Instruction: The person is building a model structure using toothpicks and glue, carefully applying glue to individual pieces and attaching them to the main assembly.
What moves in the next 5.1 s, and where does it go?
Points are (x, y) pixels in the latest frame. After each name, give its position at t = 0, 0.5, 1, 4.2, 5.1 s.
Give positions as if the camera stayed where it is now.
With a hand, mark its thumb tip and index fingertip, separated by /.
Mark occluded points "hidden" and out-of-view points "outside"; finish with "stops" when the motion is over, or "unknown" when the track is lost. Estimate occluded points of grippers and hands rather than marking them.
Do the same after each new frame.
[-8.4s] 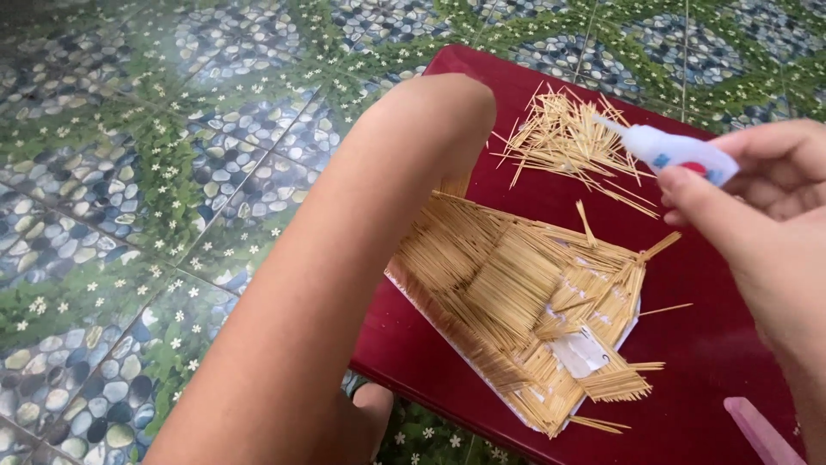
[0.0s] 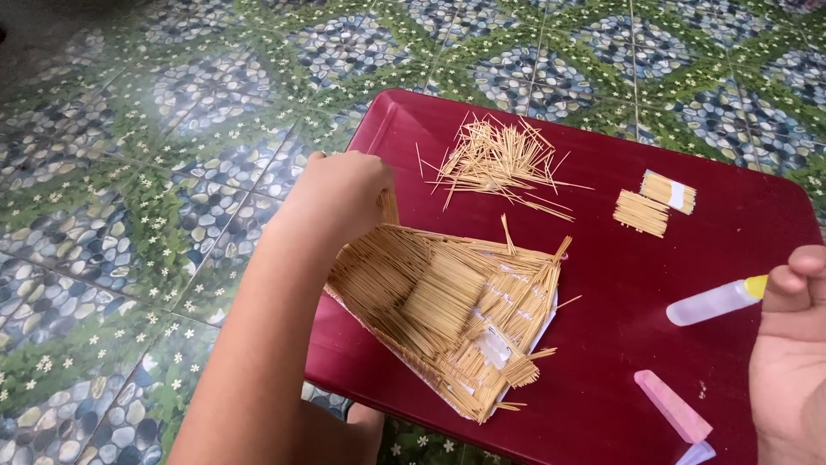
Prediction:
left hand: (344, 203)/(362, 210) (348, 205)/(364, 212) (352, 204)/(364, 212) (352, 204)/(363, 219) (369, 209)/(379, 223)

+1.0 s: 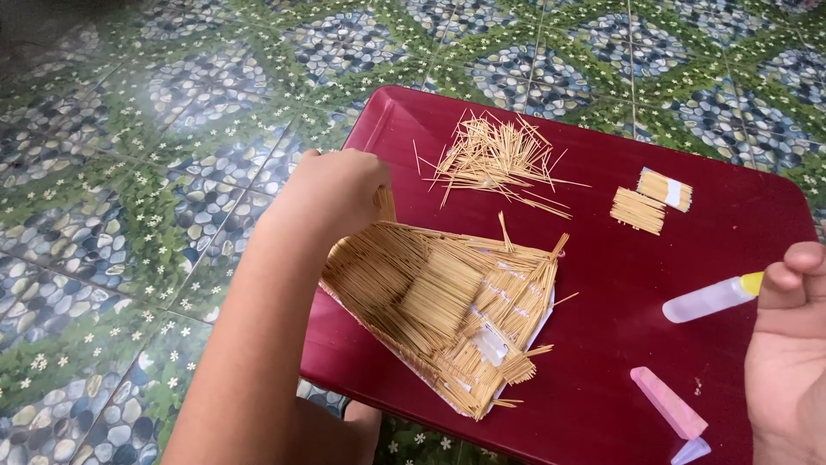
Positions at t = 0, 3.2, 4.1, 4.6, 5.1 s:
small white glue bottle: hidden hidden (769, 232) (642, 286) (610, 300)
left hand: (349, 200)/(361, 209) (348, 201)/(360, 216) (365, 206)/(376, 220) (369, 203)/(367, 221) (363, 200)/(377, 221)

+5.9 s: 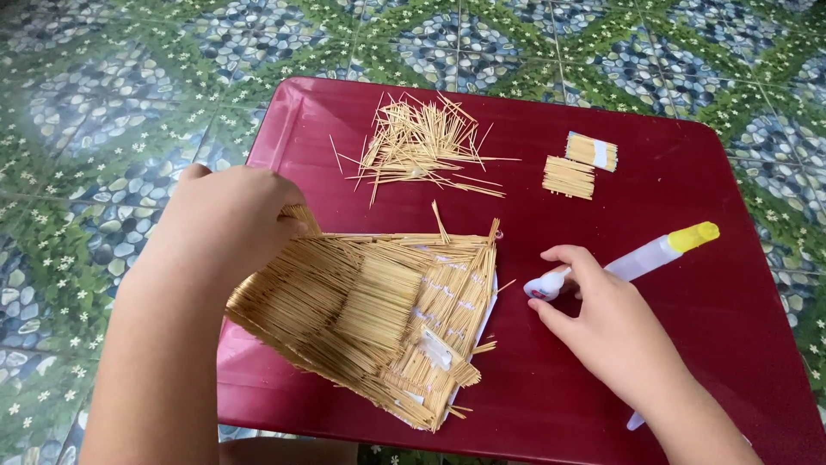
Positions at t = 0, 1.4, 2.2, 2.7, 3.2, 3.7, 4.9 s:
small white glue bottle: (547, 285) hidden hidden hidden hidden (489, 305) (489, 305)
left hand: (265, 224)/(284, 245) (280, 217)/(283, 224) (266, 215)/(270, 225) (262, 215)/(271, 225) (267, 218)/(272, 228) (270, 215)/(273, 228) (269, 225)/(275, 227)
right hand: (536, 306)/(542, 262) (310, 237)/(317, 231) (319, 236)/(328, 229) (316, 240)/(325, 235) (317, 240)/(316, 237) (317, 237)/(320, 231) (309, 242)/(320, 232)

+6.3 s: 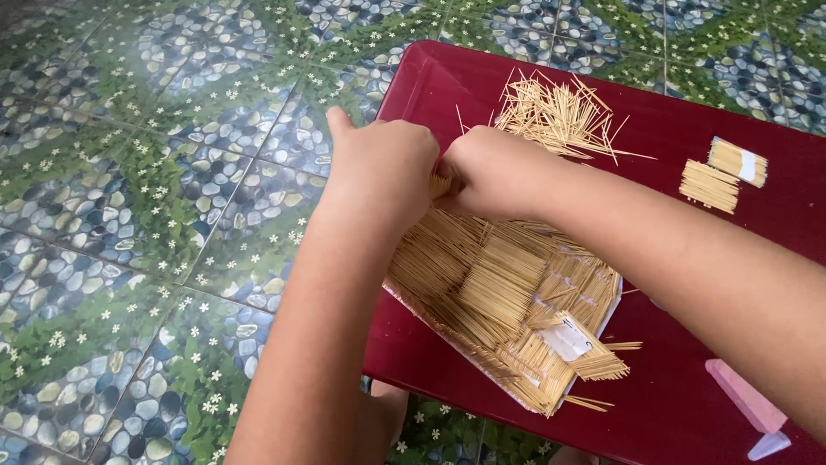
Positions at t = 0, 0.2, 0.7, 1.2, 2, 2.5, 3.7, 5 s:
left hand: (408, 182)/(413, 174) (404, 179)/(410, 177) (404, 179)/(410, 177) (409, 180)/(413, 176) (417, 180)/(416, 173) (408, 180)/(418, 175) (411, 182)/(386, 190) (388, 184)/(380, 192)
right hand: (446, 207)/(457, 201) (447, 207)/(456, 202) (445, 211)/(460, 200) (447, 212)/(459, 206) (451, 209)/(454, 201) (451, 195)/(449, 190) (453, 195)/(446, 182) (443, 185)/(452, 190)

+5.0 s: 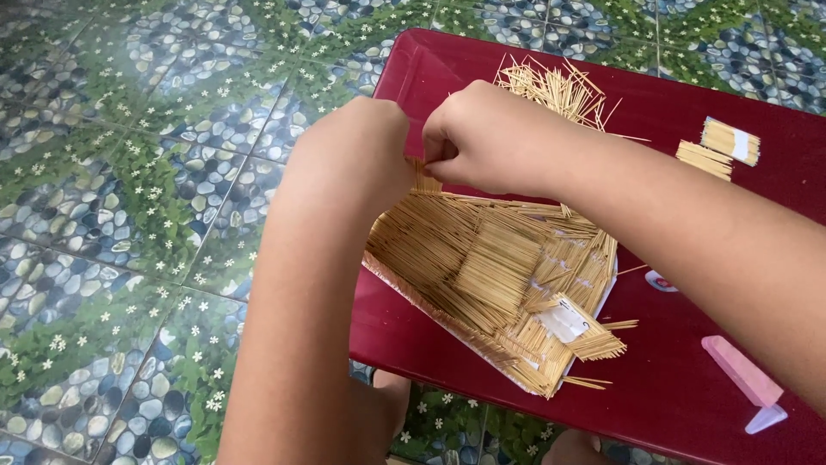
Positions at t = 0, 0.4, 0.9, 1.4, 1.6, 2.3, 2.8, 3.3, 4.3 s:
left hand: (380, 171)/(373, 179) (421, 184)/(374, 178) (378, 172)/(380, 179) (382, 170)/(383, 180) (381, 169)/(382, 181) (380, 168)/(381, 180) (380, 170)/(381, 178) (370, 173)/(367, 183) (397, 173)/(408, 164)

